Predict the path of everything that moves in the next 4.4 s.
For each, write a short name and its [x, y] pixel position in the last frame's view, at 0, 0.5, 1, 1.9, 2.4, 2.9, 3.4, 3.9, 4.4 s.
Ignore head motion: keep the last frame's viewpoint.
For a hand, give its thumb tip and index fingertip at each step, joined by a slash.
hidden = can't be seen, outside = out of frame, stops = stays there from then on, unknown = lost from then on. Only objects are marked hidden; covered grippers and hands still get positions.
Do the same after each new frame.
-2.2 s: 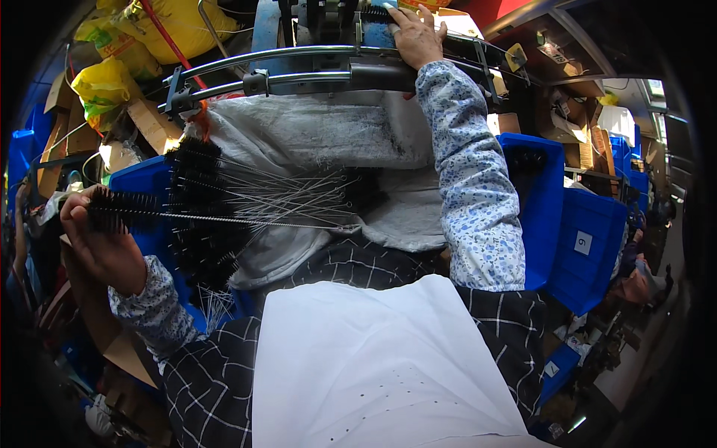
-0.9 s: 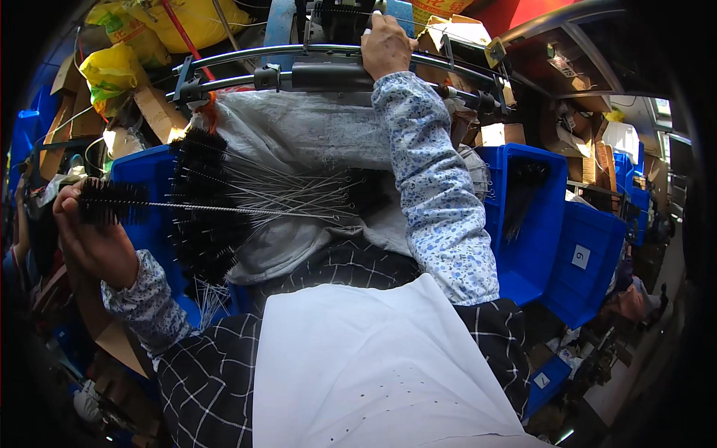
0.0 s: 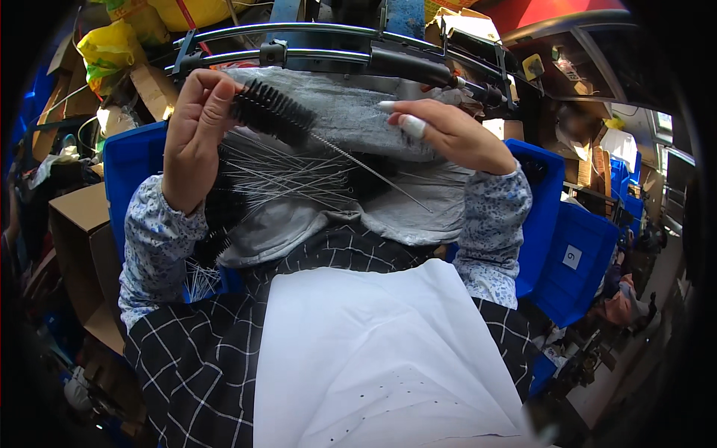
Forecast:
black bristle brush with wire handle: [307, 132] [418, 19] [414, 15] [419, 10] outside outside [427, 10] hidden hidden
black bristle brush with wire handle: hidden hidden [223, 144] [99, 152] [100, 153] [115, 142] [170, 121] [340, 114] [416, 16]
dark sliding machine carriage: [408, 64] [408, 64] [408, 64] [397, 64] [368, 59] [327, 56] [407, 62] stops
left hand: [217, 89]/[235, 87] [189, 135]/[186, 128] [193, 131]/[188, 129] [35, 177]/[38, 160] [32, 179]/[38, 159] [38, 164]/[43, 144] [79, 121]/[89, 99] [251, 80]/[259, 76] [183, 192]/[179, 191]
right hand: [411, 121]/[398, 112] [423, 23]/[423, 13] [419, 21]/[418, 11] [430, 28]/[444, 11] [406, 21]/[416, 7] [373, 15]/[382, 3] [450, 20]/[456, 15] [387, 123]/[371, 109] [419, 18]/[421, 8]

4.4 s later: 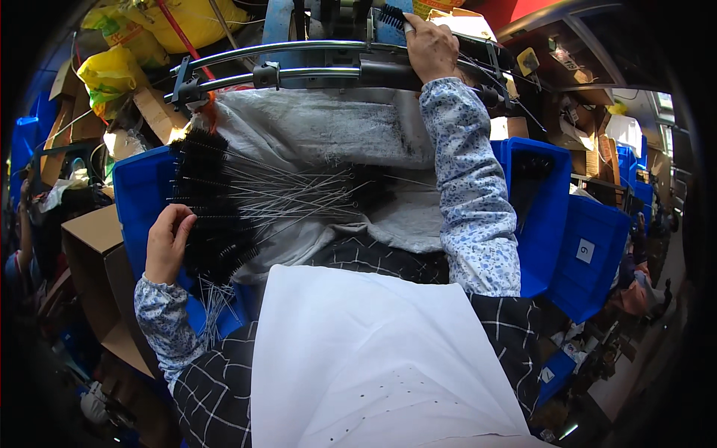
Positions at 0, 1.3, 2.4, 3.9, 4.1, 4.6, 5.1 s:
black bristle brush with wire handle: [404, 24] [377, 6] [434, 21] hidden hidden hidden hidden
black bristle brush with wire handle: [235, 218] [120, 199] [216, 153] [414, 17] [407, 14] [367, 5] [391, 11]
black bristle brush with wire handle: hidden hidden hidden [147, 189] [111, 190] [108, 204] [143, 178]
dark sliding machine carriage: [392, 74] [354, 69] [409, 73] [395, 73] [387, 73] [341, 70] [369, 71]
left hand: [192, 216]/[188, 214] [63, 221]/[53, 206] [128, 147]/[141, 128] [86, 183]/[93, 171] [63, 193]/[57, 185] [60, 211]/[48, 205] [78, 187]/[76, 168]
right hand: [407, 25]/[409, 14] [388, 27]/[398, 12] [461, 37]/[458, 33] [426, 35]/[436, 17] [419, 34]/[430, 18] [377, 27]/[386, 11] [400, 29]/[409, 13]

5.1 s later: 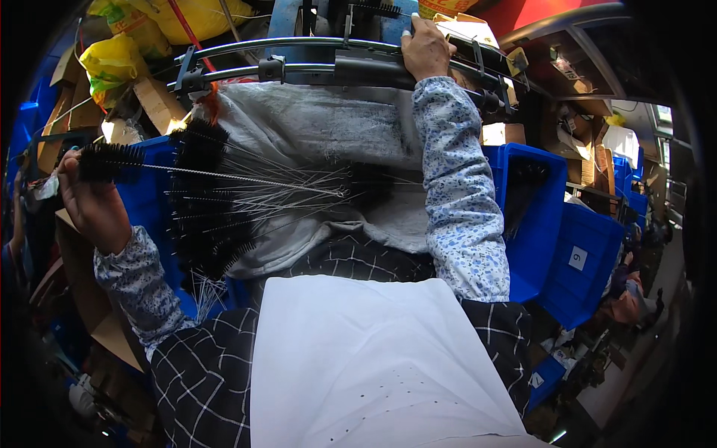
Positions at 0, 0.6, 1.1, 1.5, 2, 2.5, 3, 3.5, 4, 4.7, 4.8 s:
black bristle brush with wire handle: [397, 13] [443, 82] hidden hidden hidden hidden hidden hidden hidden hidden hidden
black bristle brush with wire handle: [142, 166] [252, 127] [406, 35] [404, 22] [403, 21] [413, 17] [387, 9] [367, 6] [425, 16] hidden hidden
black bristle brush with wire handle: hidden hidden hidden [223, 141] [198, 147] [132, 155] [106, 173] [128, 155] [220, 109] [407, 34] [409, 26]
dark sliding machine carriage: [372, 72] [392, 74] [392, 74] [392, 74] [392, 74] [391, 73] [363, 71] [337, 70] [394, 73] stops
left hand: [76, 171]/[76, 152] [170, 96]/[189, 88] [186, 109]/[185, 109] [181, 123]/[180, 128] [135, 128]/[142, 121] [75, 156]/[80, 142] [49, 189]/[49, 169] [80, 153]/[62, 143] [130, 100]/[141, 82] [194, 119]/[191, 117] [181, 137]/[176, 137]
right hand: [405, 32]/[415, 16] [473, 91]/[465, 81] [402, 42]/[404, 31] [408, 24]/[407, 15] [411, 24]/[405, 13] [421, 35]/[434, 17] [397, 31]/[407, 16] [377, 27]/[385, 16] [450, 27]/[451, 24] [403, 41]/[403, 32] [415, 31]/[413, 21]

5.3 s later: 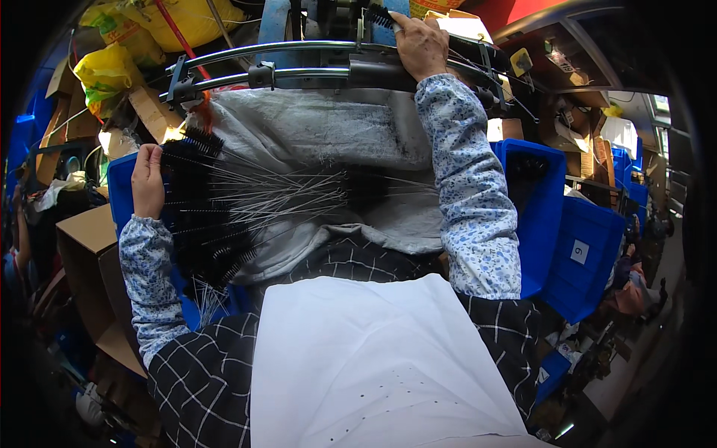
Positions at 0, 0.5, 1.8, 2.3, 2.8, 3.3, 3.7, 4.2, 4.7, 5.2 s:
black bristle brush with wire handle: [393, 21] [400, 15] [407, 13] [412, 146] hidden hidden hidden hidden hidden hidden
black bristle brush with wire handle: [208, 166] [77, 176] [135, 143] [283, 111] [396, 23] [388, 13] [402, 12] [367, 5] [378, 9] [424, 15]
black bristle brush with wire handle: hidden hidden hidden hidden [221, 147] [197, 141] [102, 145] [100, 152] [106, 144] [173, 101]
dark sliding machine carriage: [382, 74] [382, 74] [387, 71] [384, 72] [384, 72] [384, 72] [380, 73] [339, 69] [353, 70] [384, 72]
left hand: [154, 148]/[156, 152] [45, 187]/[42, 177] [77, 149]/[78, 134] [196, 88]/[215, 75] [177, 127]/[175, 125] [151, 121]/[156, 124] [57, 162]/[60, 150] [48, 170]/[50, 155] [68, 154]/[60, 144] [113, 106]/[112, 83]
right hand: [398, 26]/[392, 13] [415, 31]/[424, 12] [422, 28]/[424, 17] [439, 113]/[426, 100] [400, 26]/[398, 15] [396, 22]/[389, 6] [415, 35]/[426, 19] [377, 27]/[387, 11] [389, 29]/[397, 17] [456, 35]/[453, 30]

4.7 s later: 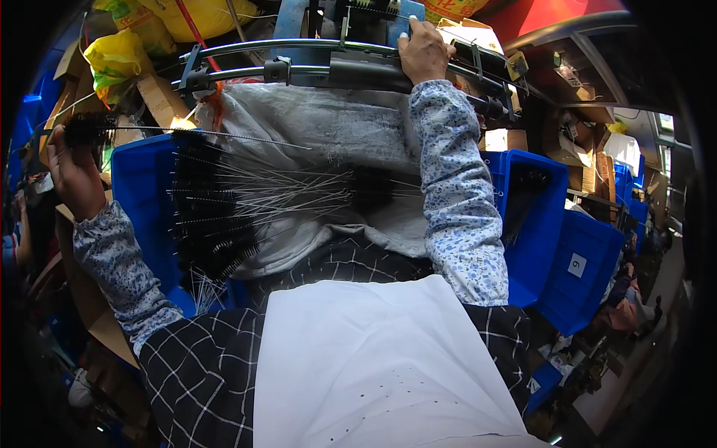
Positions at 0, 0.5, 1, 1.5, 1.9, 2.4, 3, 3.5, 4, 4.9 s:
black bristle brush with wire handle: [394, 15] [439, 24] hidden hidden hidden hidden hidden hidden hidden hidden
black bristle brush with wire handle: [115, 128] [187, 90] [337, 118] [409, 27] [408, 25] [403, 26] [415, 20] [380, 11] [402, 16] hidden
black bristle brush with wire handle: hidden hidden hidden [217, 161] [200, 155] [115, 148] [117, 153] [102, 164] [112, 153] [322, 123]
dark sliding machine carriage: [367, 73] [398, 76] [398, 76] [398, 76] [398, 76] [398, 76] [391, 77] [349, 72] [375, 74] [397, 76]
left hand: [76, 134]/[69, 123] [127, 89]/[127, 66] [245, 99]/[251, 92] [171, 147]/[172, 151] [144, 135]/[149, 135] [68, 150]/[65, 137] [67, 154]/[56, 142] [66, 162]/[50, 157] [67, 160]/[56, 148] [245, 104]/[259, 98]
right hand: [404, 35]/[413, 24] [469, 45]/[466, 40] [344, 103]/[337, 91] [412, 29]/[414, 21] [412, 29]/[414, 20] [410, 31]/[410, 18] [424, 40]/[436, 25] [387, 32]/[398, 18] [411, 37]/[421, 21] [336, 113]/[330, 98]

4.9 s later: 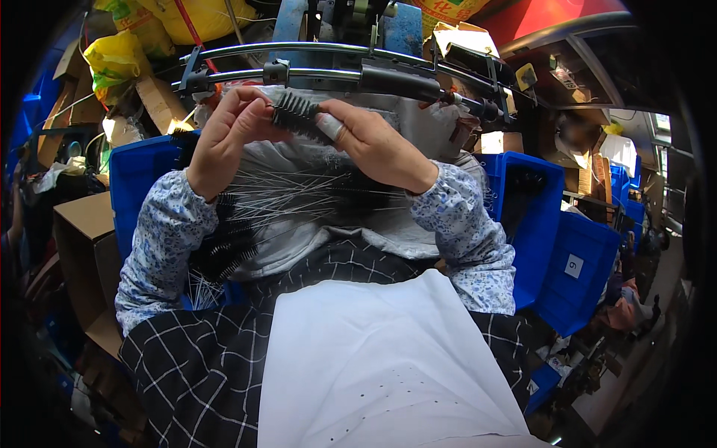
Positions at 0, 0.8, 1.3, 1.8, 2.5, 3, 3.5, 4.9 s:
black bristle brush with wire handle: [322, 124] [405, 29] [406, 29] [419, 23] [375, 14] [397, 18] [438, 29] hidden
black bristle brush with wire handle: hidden [218, 187] [207, 173] [174, 155] [90, 189] [126, 161] [180, 129] [404, 19]
dark sliding machine carriage: [399, 82] [399, 82] [399, 82] [396, 82] [345, 74] [370, 76] [398, 79] [398, 79]
left hand: [247, 106]/[259, 99] [171, 180]/[169, 183] [153, 162]/[156, 168] [118, 142]/[127, 139] [47, 197]/[45, 180] [67, 164]/[72, 144] [112, 118]/[120, 97] [125, 195]/[132, 194]
right hand: [335, 115]/[329, 101] [411, 34]/[408, 22] [414, 35]/[408, 21] [430, 48]/[444, 32] [383, 34]/[392, 23] [406, 39]/[415, 25] [468, 49]/[466, 44] [416, 25]/[405, 12]

